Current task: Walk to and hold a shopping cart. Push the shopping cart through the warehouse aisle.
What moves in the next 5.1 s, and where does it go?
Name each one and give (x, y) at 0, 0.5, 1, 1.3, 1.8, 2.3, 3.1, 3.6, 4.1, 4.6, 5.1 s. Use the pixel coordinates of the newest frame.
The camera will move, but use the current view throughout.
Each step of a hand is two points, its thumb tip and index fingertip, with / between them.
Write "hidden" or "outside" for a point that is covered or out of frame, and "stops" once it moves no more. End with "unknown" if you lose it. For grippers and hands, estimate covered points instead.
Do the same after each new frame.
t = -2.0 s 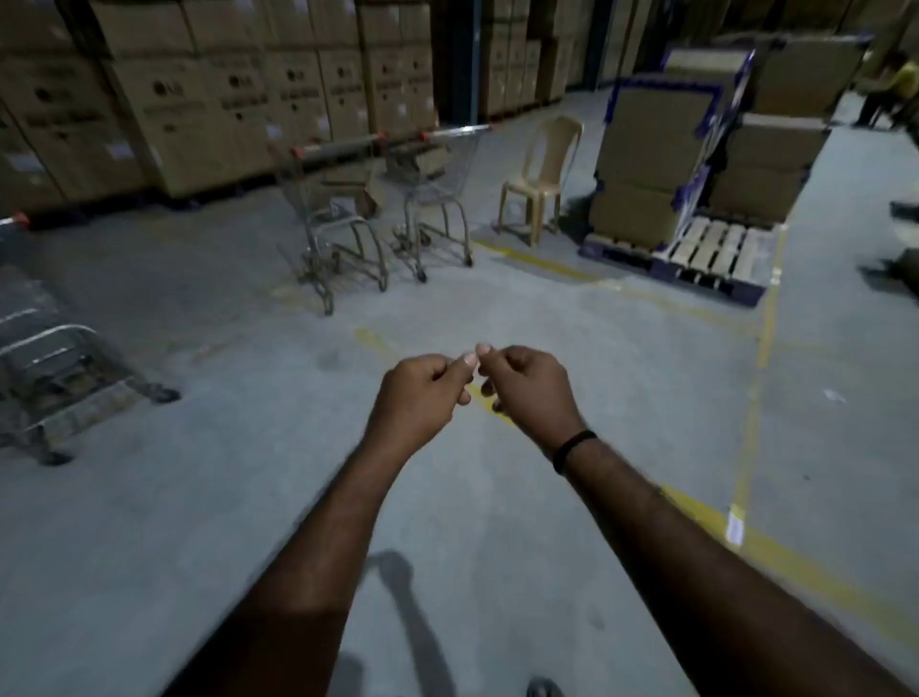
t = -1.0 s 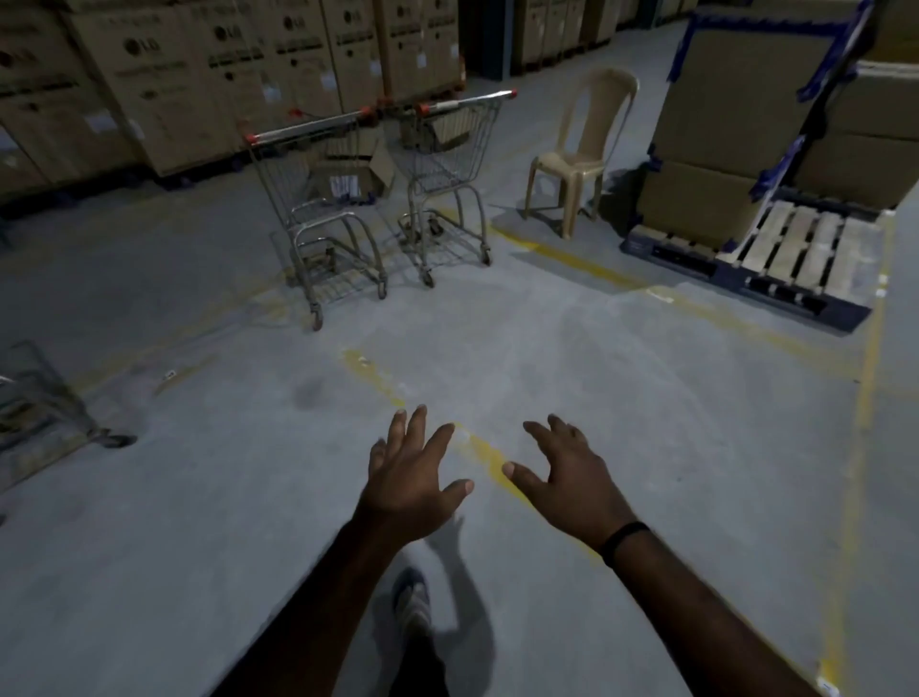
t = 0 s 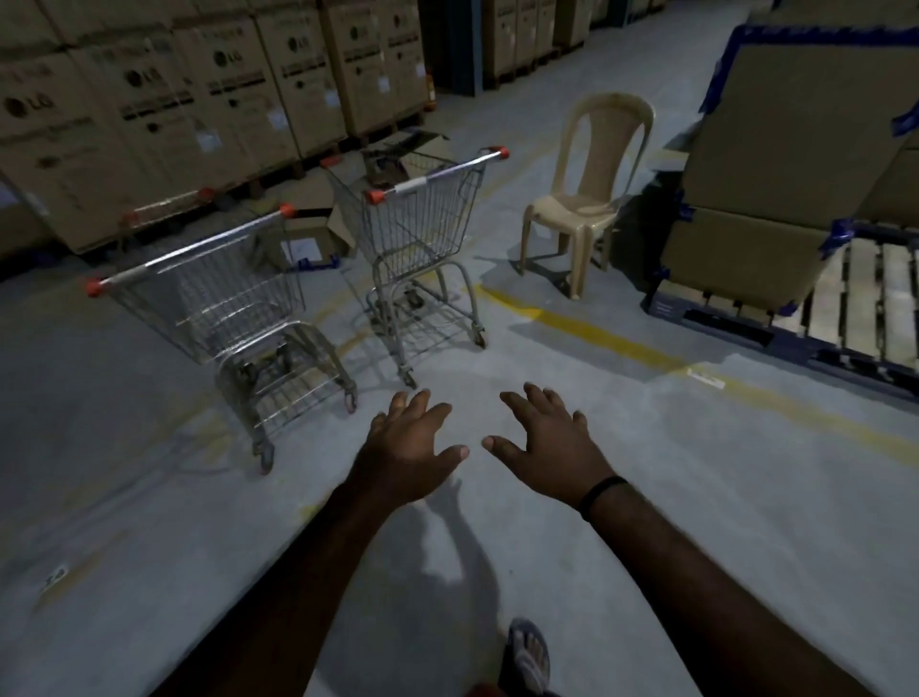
metal shopping cart with orange handle ends: (416, 233) (416, 233) (416, 233) (409, 225) (393, 243) (391, 246) (401, 273) (417, 308) (436, 352) (453, 427) (468, 526)
left hand: (465, 440)/(446, 396) (454, 274)/(441, 257) (433, 177)/(423, 179) (430, 171)/(421, 175) (426, 181)/(417, 195) (440, 192)/(428, 203) (516, 207)/(495, 231) (597, 216)/(574, 246) (666, 245)/(658, 279) (730, 298)/(745, 336) (783, 344)/(811, 400)
right hand: (486, 437)/(506, 389) (470, 268)/(481, 250) (441, 178)/(452, 172) (439, 172)/(441, 162) (436, 181)/(441, 185) (447, 182)/(454, 189) (523, 196)/(519, 215) (598, 213)/(580, 224) (671, 240)/(641, 248) (741, 290)/(691, 299) (810, 327)/(735, 333)

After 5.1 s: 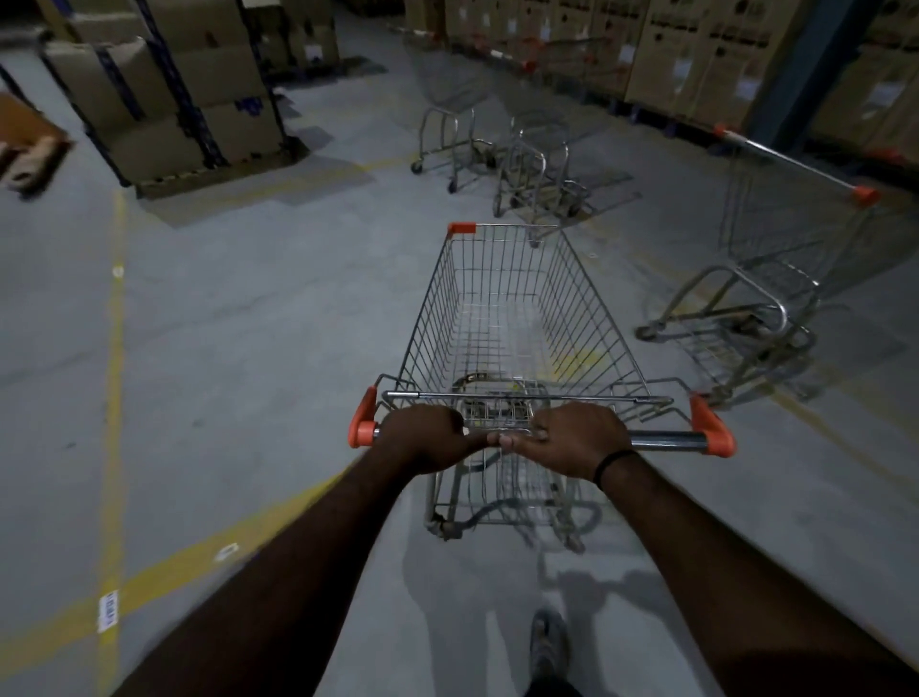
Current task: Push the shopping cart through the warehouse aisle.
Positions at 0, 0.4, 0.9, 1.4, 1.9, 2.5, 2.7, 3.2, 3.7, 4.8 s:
metal shopping cart with orange handle ends: (510, 342) (452, 287) (385, 230) (303, 185) (253, 143) (216, 106) (198, 100) (149, 77) (115, 67) (2, 62)
left hand: (500, 433)/(444, 450) (447, 367)/(399, 390) (404, 297)/(362, 324) (319, 230)/(288, 259) (273, 185)/(248, 204) (229, 137)/(216, 159) (210, 127)/(199, 150) (170, 95)/(159, 119) (137, 89)/(125, 101) (42, 77)/(33, 94)
right hand: (499, 442)/(546, 440) (455, 367)/(494, 365) (403, 292)/(435, 289) (321, 232)/(363, 238) (272, 176)/(310, 183) (236, 135)/(260, 145) (218, 125)/(240, 136) (176, 98)/(199, 108) (143, 88)/(164, 93) (44, 79)/(63, 84)

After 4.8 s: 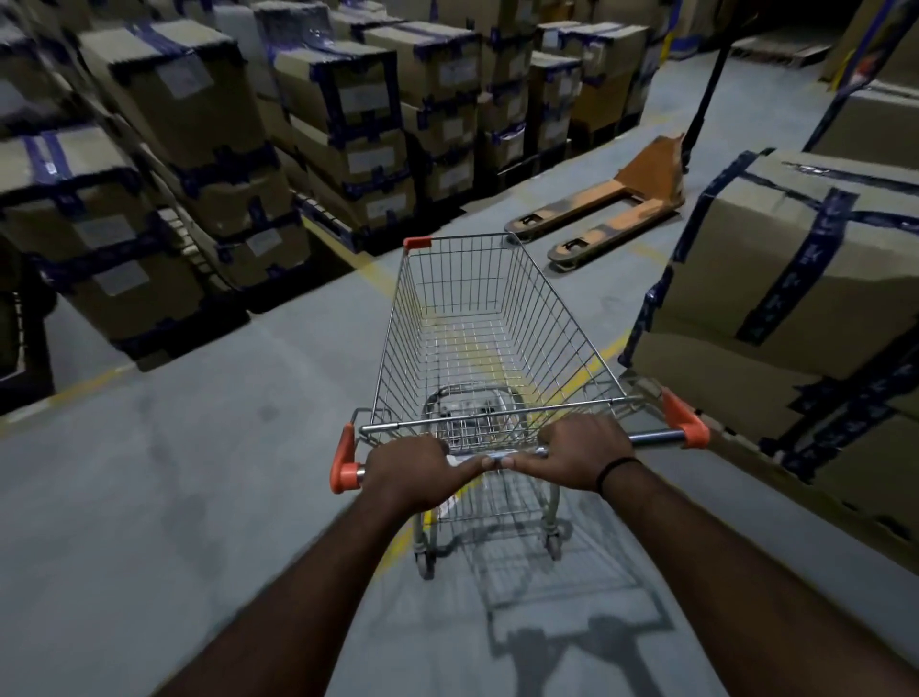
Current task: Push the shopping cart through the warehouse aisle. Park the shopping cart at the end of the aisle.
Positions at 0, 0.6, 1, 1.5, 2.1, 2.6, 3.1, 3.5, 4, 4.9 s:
metal shopping cart with orange handle ends: (475, 354) (450, 225) (430, 190) (399, 158) (405, 137) (409, 137) (394, 142) (385, 145) (370, 154) hidden
left hand: (496, 462)/(432, 477) (469, 291)/(425, 318) (453, 245)/(417, 273) (431, 203)/(400, 232) (437, 170)/(413, 199) (437, 178)/(421, 198) (421, 182)/(410, 201) (420, 193)/(403, 196) (373, 195)/(353, 201) (213, 518)/(230, 541)
right hand: (503, 460)/(560, 454) (473, 295)/(507, 294) (456, 247)/(487, 247) (433, 199)/(455, 205) (438, 173)/(453, 177) (450, 164)/(456, 174) (425, 170)/(428, 184) (408, 174)/(418, 192) (358, 191)/(359, 204) (187, 506)/(214, 520)

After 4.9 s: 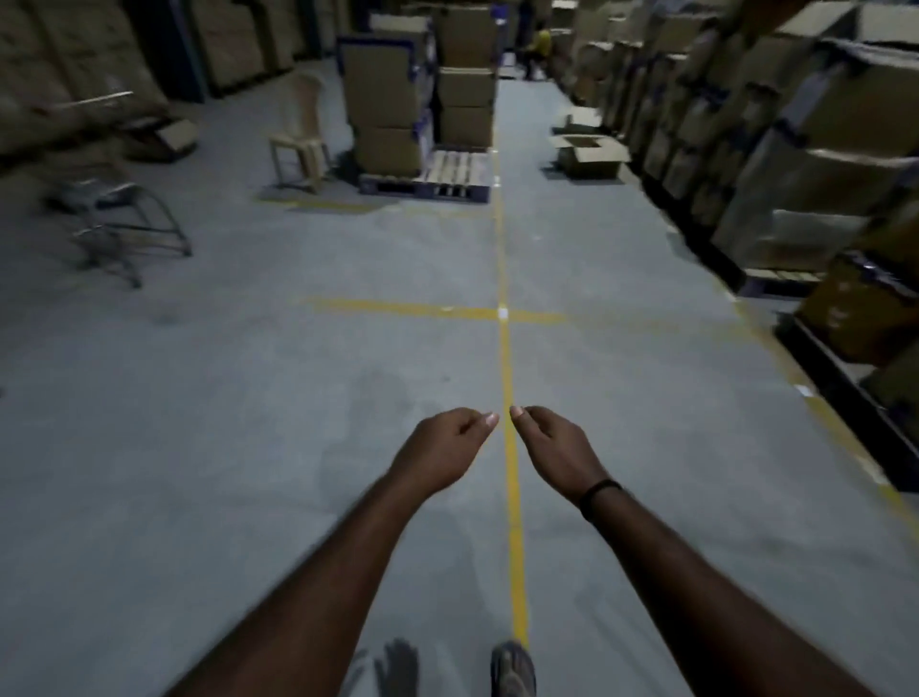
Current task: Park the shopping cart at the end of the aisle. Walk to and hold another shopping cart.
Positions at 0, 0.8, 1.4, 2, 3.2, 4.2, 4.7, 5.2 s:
left hand: (494, 414)/(488, 432) (364, 271)/(373, 283) (322, 210)/(330, 218) (300, 152)/(303, 161) (214, 109)/(203, 105) (109, 88)/(94, 90) (94, 102)/(83, 106) (95, 112)/(86, 107)
right hand: (513, 405)/(511, 430) (399, 261)/(398, 276) (374, 198)/(375, 209) (323, 143)/(328, 152) (216, 98)/(214, 100) (112, 84)/(107, 83) (91, 100)/(90, 106) (97, 110)/(94, 108)

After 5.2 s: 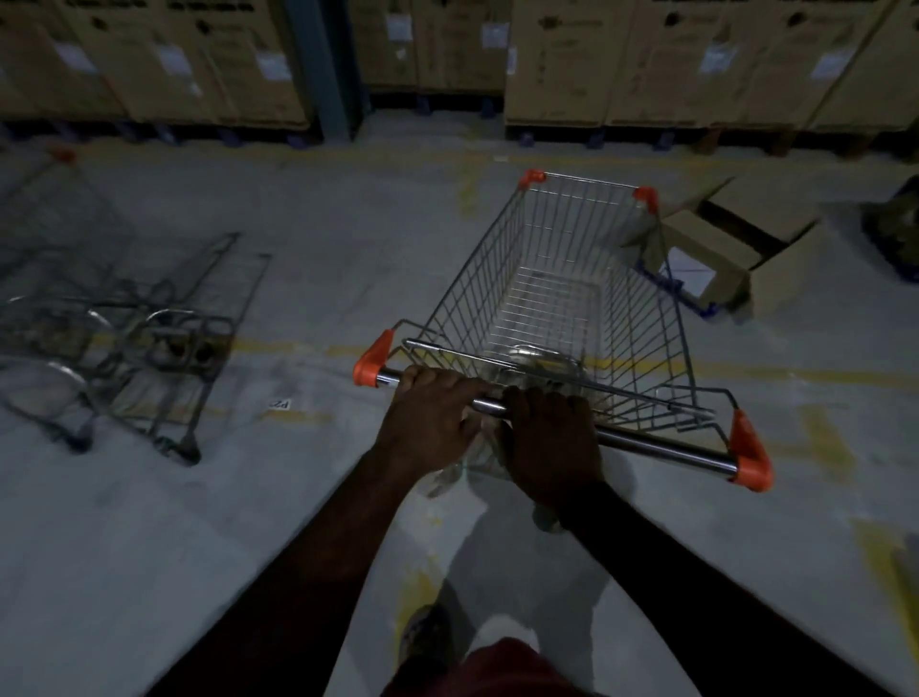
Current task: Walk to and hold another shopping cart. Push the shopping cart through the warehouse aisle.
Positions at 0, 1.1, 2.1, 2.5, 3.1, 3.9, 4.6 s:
metal shopping cart with orange handle ends: (557, 316) (533, 495) outside outside outside hidden hidden
left hand: (483, 421)/(486, 388) outside/(468, 648) outside outside outside outside outside
right hand: (498, 420)/(518, 397) (512, 676)/(518, 633) outside outside outside outside unknown

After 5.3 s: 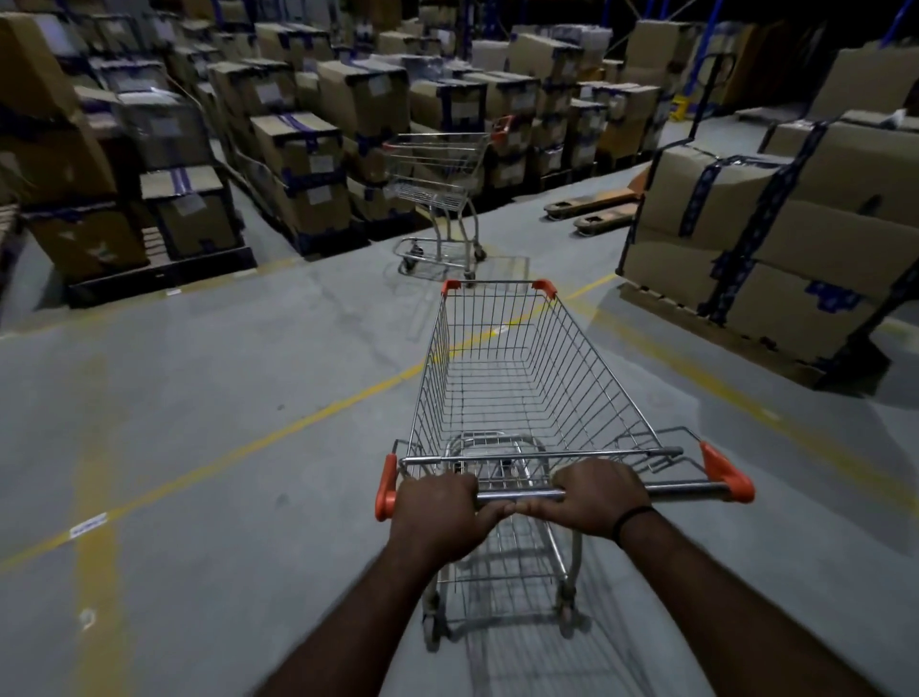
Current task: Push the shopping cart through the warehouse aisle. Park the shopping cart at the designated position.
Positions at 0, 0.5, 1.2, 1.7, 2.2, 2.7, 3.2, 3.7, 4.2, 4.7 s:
metal shopping cart with orange handle ends: (505, 398) (511, 286) (490, 199) (448, 169) (433, 146) (413, 130) (388, 120) (391, 118) (406, 111) (412, 114)
left hand: (515, 502)/(467, 503) (519, 349)/(481, 367) (500, 250)/(473, 267) (464, 211)/(443, 225) (440, 180)/(425, 194) (421, 163)/(409, 174) (401, 152)/(392, 161) (400, 146)/(389, 160) (402, 141)/(400, 150) (391, 148)/(392, 154)
right hand: (518, 511)/(565, 496) (515, 357)/(549, 358) (498, 252)/(519, 260) (464, 208)/(478, 218) (440, 180)/(452, 190) (421, 160)/(430, 171) (403, 139)/(410, 157) (400, 144)/(407, 153) (402, 140)/(408, 147) (390, 143)/(394, 153)

